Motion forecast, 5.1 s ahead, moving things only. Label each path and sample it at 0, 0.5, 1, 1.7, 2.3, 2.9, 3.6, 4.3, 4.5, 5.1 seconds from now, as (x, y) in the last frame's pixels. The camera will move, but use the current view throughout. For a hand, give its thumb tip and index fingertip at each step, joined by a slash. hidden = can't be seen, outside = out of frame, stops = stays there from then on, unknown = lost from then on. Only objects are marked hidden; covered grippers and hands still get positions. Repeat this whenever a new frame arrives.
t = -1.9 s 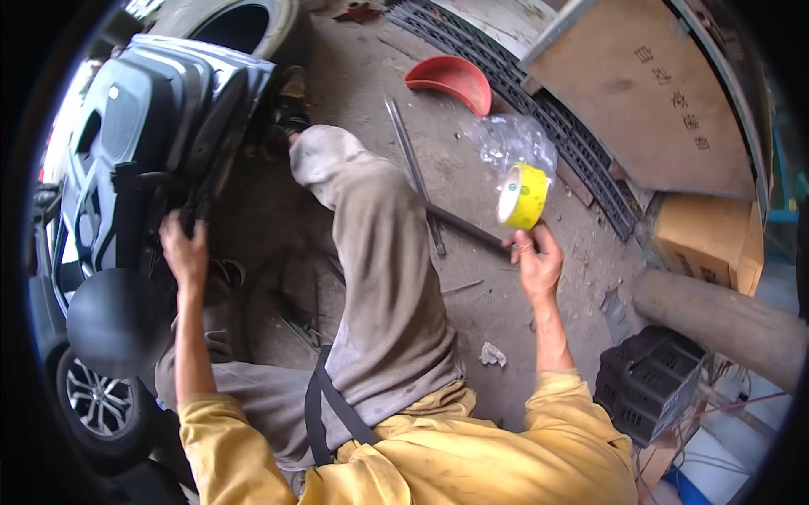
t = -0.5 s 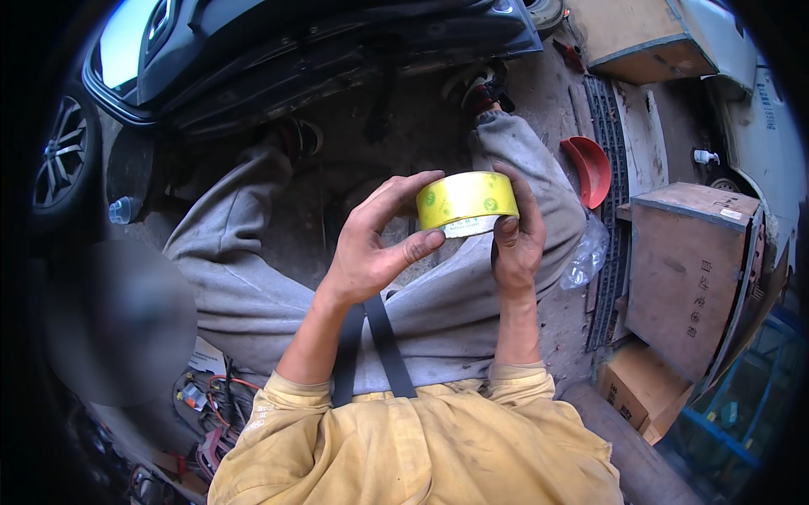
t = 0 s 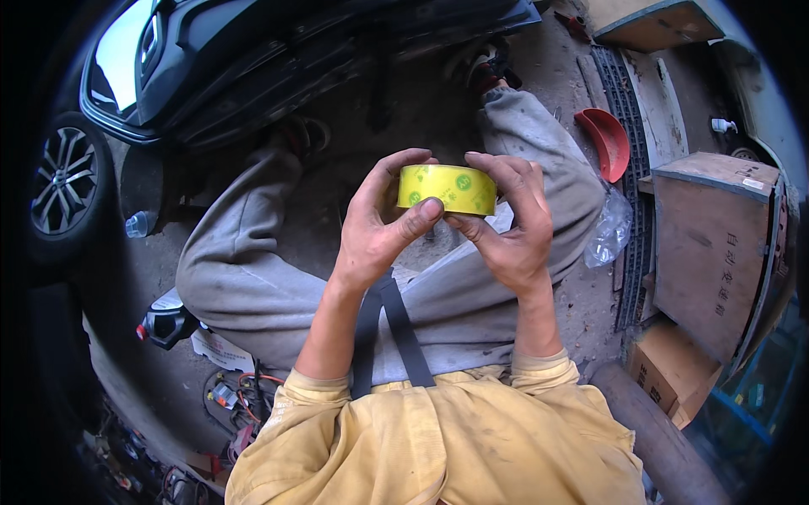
yellow roll of clear packing tape: (446, 189) (441, 191) (450, 194) (466, 180) (480, 176) (493, 173) (483, 177) (486, 185) (485, 189) (488, 213)
left hand: (444, 207)/(426, 155) (412, 191)/(422, 163) (407, 187)/(396, 150) (433, 196)/(420, 181) (445, 190)/(434, 184) (451, 196)/(442, 186) (442, 191)/(438, 184) (451, 199)/(446, 192) (457, 206)/(449, 192) (472, 233)/(466, 202)
right hand: (450, 218)/(475, 157) (449, 223)/(472, 165) (463, 225)/(478, 175) (482, 219)/(476, 173) (484, 215)/(474, 171) (501, 210)/(494, 167) (491, 210)/(479, 178) (498, 215)/(487, 183) (498, 218)/(487, 185) (497, 238)/(494, 195)

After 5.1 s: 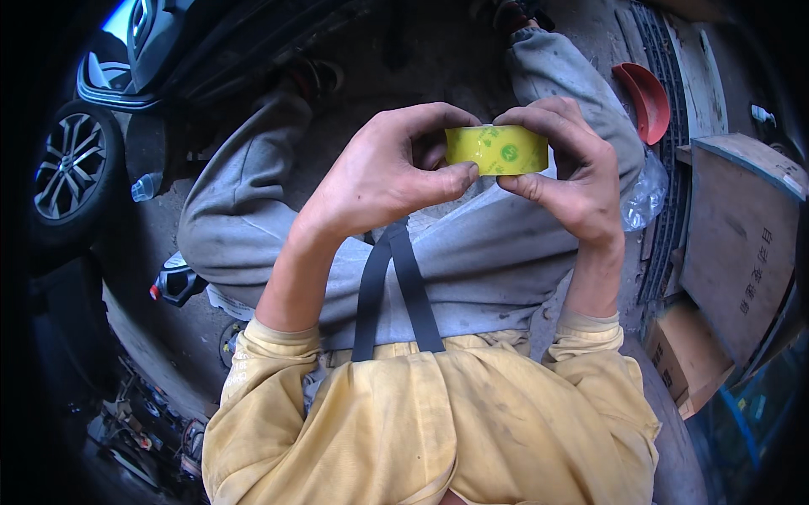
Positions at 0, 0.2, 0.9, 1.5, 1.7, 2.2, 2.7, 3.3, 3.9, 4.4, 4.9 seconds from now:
yellow roll of clear packing tape: (497, 150) (499, 153) (511, 161) (518, 163) (518, 162) (523, 153) (518, 144) (516, 149) (525, 155) (602, 126) (427, 112)
left hand: (474, 176)/(470, 137) (481, 183)/(477, 144) (486, 188)/(482, 159) (496, 188)/(485, 159) (500, 189)/(484, 159) (485, 173)/(480, 142) (481, 161)/(474, 152) (463, 154)/(451, 148) (496, 159)/(475, 163) (331, 63)/(344, 91) unknown
right hand: (509, 184)/(506, 127) (511, 187)/(506, 129) (523, 192)/(512, 135) (529, 190)/(518, 134) (526, 190)/(514, 135) (531, 179)/(524, 128) (532, 165)/(519, 123) (535, 175)/(524, 130) (537, 180)/(531, 132) (605, 165)/(606, 134) (450, 129)/(451, 91)

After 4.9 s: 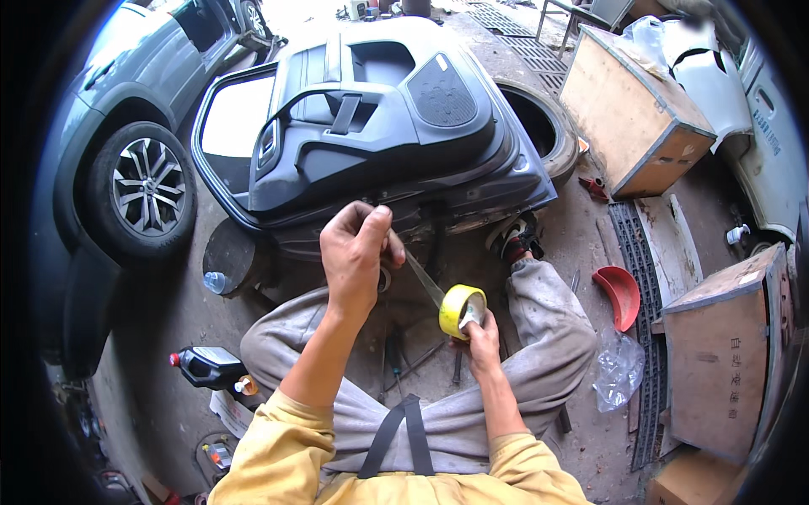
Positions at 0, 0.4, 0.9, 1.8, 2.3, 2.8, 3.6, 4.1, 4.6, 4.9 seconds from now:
yellow roll of clear packing tape: (463, 312) (443, 185) (421, 109) (422, 104) (441, 132) (477, 207) (514, 222) (516, 204) (502, 227) (498, 227)
black wiring connector with ribbed rubber boot: (436, 234) (436, 234) (436, 234) (436, 234) (436, 234) (436, 234) (445, 209) (416, 136) stops
left hand: (384, 206)/(382, 234) (379, 29)/(380, 37) (400, 51)/(406, 54) (415, 67)/(413, 73) (417, 76)/(401, 80) (414, 102)/(407, 91) (450, 213)/(447, 223) (433, 116)/(437, 133) (434, 98)/(434, 123) (440, 104)/(437, 122)
right hand: (467, 324)/(470, 305) (458, 193)/(442, 200) (445, 91)/(430, 93) (450, 101)/(434, 111) (423, 123)/(432, 133) (473, 191)/(472, 206) (515, 195)/(507, 212) (523, 176)/(512, 193) (508, 204)/(503, 217) (509, 204)/(501, 217)

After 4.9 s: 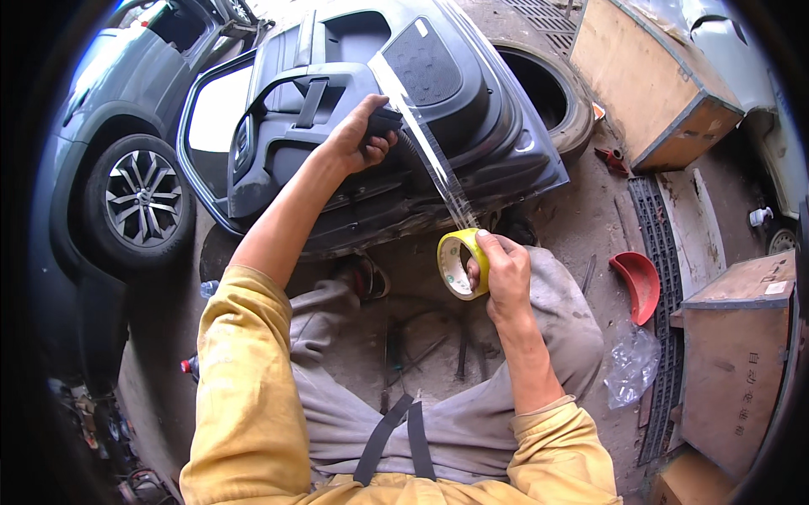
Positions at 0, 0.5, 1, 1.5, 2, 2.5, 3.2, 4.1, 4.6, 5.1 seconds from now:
yellow roll of clear packing tape: (465, 264) (510, 202) (577, 205) (596, 278) (655, 412) outside (421, 30) (443, 69) (375, 101) (400, 181)
black wiring connector with ribbed rubber boot: (383, 122) (379, 114) (393, 110) (400, 116) (429, 260) stops
left hand: (387, 98)/(389, 121) (385, 89)/(387, 116) (399, 115)/(394, 128) (396, 107)/(392, 130) (405, 220)/(436, 189) (241, 296)/(283, 295) (335, 38)/(342, 42) (383, 35)/(382, 53) (382, 45)/(379, 55) (397, 51)/(377, 41)
right hand: (481, 231)/(469, 250) (543, 155)/(530, 171) (628, 138)/(604, 180) (654, 223)/(612, 245) unknown

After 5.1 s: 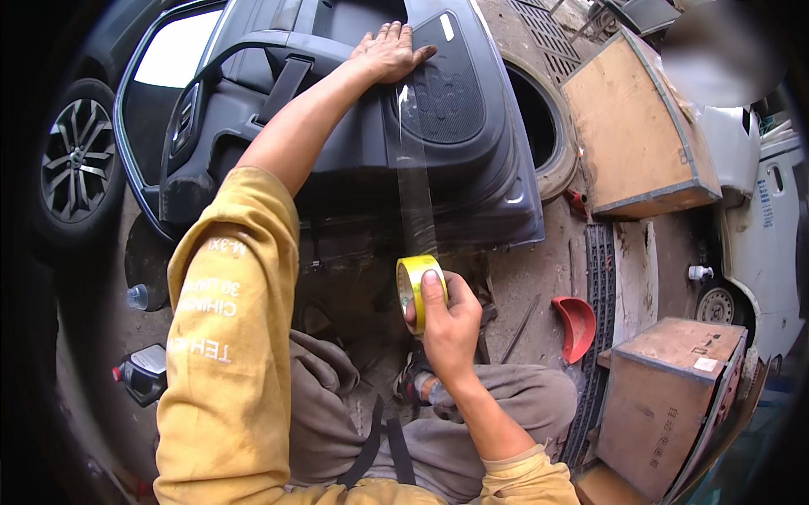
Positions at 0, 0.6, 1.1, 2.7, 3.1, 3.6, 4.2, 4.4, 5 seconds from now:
yellow roll of clear packing tape: (421, 293) (405, 323) (385, 383) (426, 376) (353, 362) (240, 234) (301, 89) (307, 75) (277, 62)
black wiring connector with ribbed rubber boot: (387, 293) (387, 293) hidden (386, 183) (400, 180) (402, 158) (409, 153) stops
left hand: (433, 50)/(405, 22) (452, 232)/(418, 153) (359, 416)/(338, 382) (368, 216)/(382, 251) (398, 212)/(377, 240) (399, 221)/(356, 225) (256, 148)/(248, 76) (303, 95)/(285, 48) (281, 82)/(273, 41)
right hand: (432, 272)/(418, 283) (410, 303)/(404, 315) (383, 377)/(385, 373) (448, 366)/(432, 369) (381, 344)/(369, 353) (281, 219)/(271, 226) (324, 106)/(317, 80) (328, 91)/(315, 70) (308, 60)/(263, 23)

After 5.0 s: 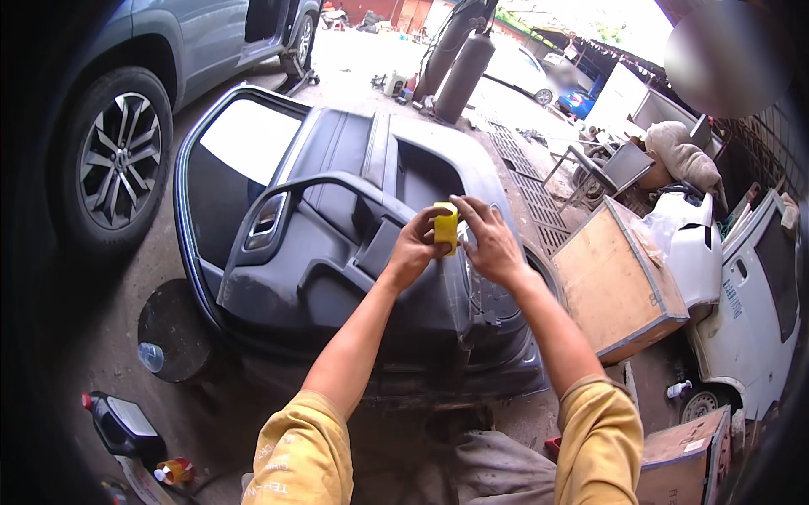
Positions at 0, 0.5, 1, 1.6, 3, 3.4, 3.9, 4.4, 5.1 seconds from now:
yellow roll of clear packing tape: (445, 229) (456, 206) (457, 204) (474, 205) (474, 205) (474, 205) hidden hidden hidden
left hand: (452, 249)/(447, 210) (468, 245)/(441, 210) (470, 225)/(442, 215) (476, 274)/(469, 247) (514, 375)/(505, 371) (498, 397)/(490, 394) (446, 443)/(450, 424) (412, 471)/(410, 461) outside
right hand: (472, 240)/(457, 198) (465, 193)/(457, 181) (469, 206)/(466, 189) (576, 307)/(558, 305) (524, 389)/(515, 388) (467, 464)/(466, 462) (433, 494)/(442, 489) (426, 500)/(430, 495) outside

